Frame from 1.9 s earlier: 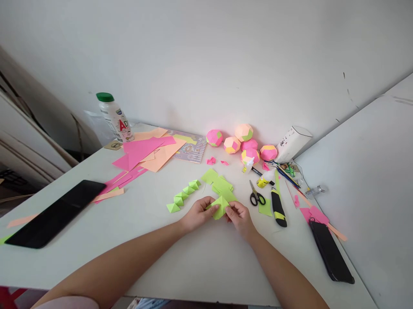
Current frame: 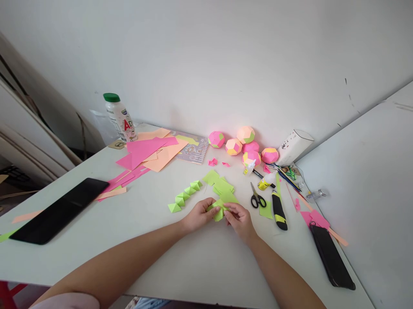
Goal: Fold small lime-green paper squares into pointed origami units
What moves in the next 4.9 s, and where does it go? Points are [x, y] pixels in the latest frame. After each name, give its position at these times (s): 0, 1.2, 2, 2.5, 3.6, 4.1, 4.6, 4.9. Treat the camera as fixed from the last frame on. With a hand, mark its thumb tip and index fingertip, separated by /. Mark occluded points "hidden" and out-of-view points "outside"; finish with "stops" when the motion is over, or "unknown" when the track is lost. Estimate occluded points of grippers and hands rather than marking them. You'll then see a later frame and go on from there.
right hand: [225, 212]/[223, 206] [223, 214]/[220, 217] [222, 214]/[220, 214] [222, 214]/[222, 215] [222, 215]/[223, 217] [221, 215]/[223, 217] stops

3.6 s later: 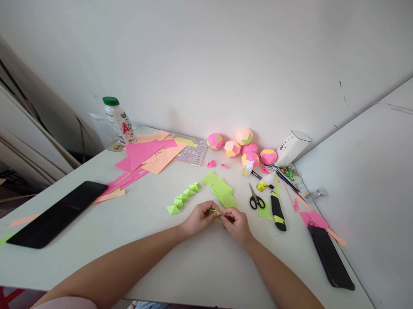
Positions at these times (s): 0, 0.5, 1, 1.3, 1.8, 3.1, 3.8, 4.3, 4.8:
left hand: [220, 212]/[219, 215] [220, 213]/[219, 215] [221, 215]/[220, 219] [220, 215]/[218, 219] [221, 214]/[216, 217] [221, 213]/[221, 207] [221, 211]/[217, 214] [220, 205]/[213, 209] [219, 204]/[217, 215]

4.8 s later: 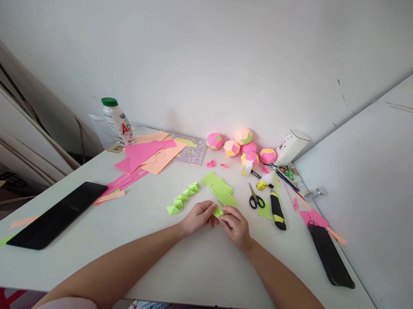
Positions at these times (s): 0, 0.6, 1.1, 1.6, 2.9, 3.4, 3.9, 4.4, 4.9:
left hand: [218, 203]/[217, 215] [218, 204]/[215, 214] [217, 204]/[215, 215] [217, 204]/[214, 215] [220, 206]/[217, 215] [219, 211]/[225, 213] [220, 213]/[224, 221] [220, 216]/[221, 225] [219, 208]/[221, 216]
right hand: [223, 219]/[217, 220] [222, 224]/[217, 213] [221, 223]/[217, 212] [222, 221]/[217, 213] [224, 218]/[213, 218] [224, 215]/[217, 215] [221, 215]/[222, 218] [220, 216]/[220, 215] [222, 214]/[223, 214]

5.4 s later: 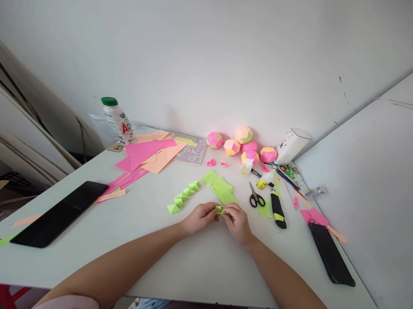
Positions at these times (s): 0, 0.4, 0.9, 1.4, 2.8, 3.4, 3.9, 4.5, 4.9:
left hand: [219, 210]/[224, 211] [219, 212]/[227, 212] [218, 215]/[226, 212] [218, 216]/[223, 211] [221, 217]/[214, 221] [220, 208]/[212, 213] [218, 203]/[220, 209] stops

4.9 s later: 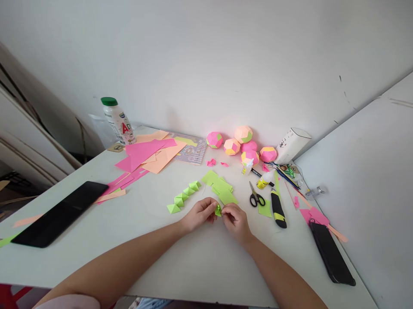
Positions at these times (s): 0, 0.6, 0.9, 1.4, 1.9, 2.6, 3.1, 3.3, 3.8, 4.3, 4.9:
left hand: [218, 202]/[217, 209] [219, 206]/[220, 205] [219, 205]/[222, 204] [219, 205]/[222, 205] [220, 206]/[221, 205] [219, 206]/[221, 204] [218, 209]/[221, 207] [220, 210]/[222, 208] [220, 210]/[223, 206] [220, 212]/[225, 208] [222, 213]/[226, 207]
right hand: [225, 213]/[221, 216] [223, 214]/[220, 215] [222, 215]/[218, 216] [223, 215]/[217, 211] [225, 213]/[218, 208] [223, 216]/[214, 207] [222, 215]/[216, 212] [222, 215]/[218, 213] [223, 215]/[218, 214] [222, 215]/[218, 217] [223, 213]/[225, 206]

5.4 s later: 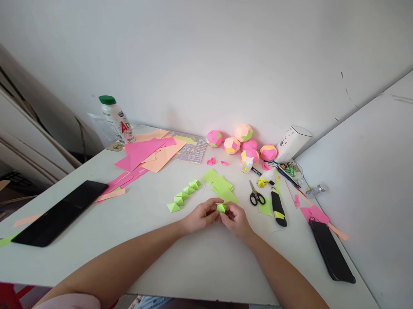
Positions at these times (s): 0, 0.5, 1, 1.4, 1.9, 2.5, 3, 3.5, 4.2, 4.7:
left hand: [220, 214]/[225, 203] [221, 217]/[226, 208] [222, 215]/[224, 210] [222, 208]/[221, 211] [221, 207]/[219, 211] [220, 211]/[224, 204] stops

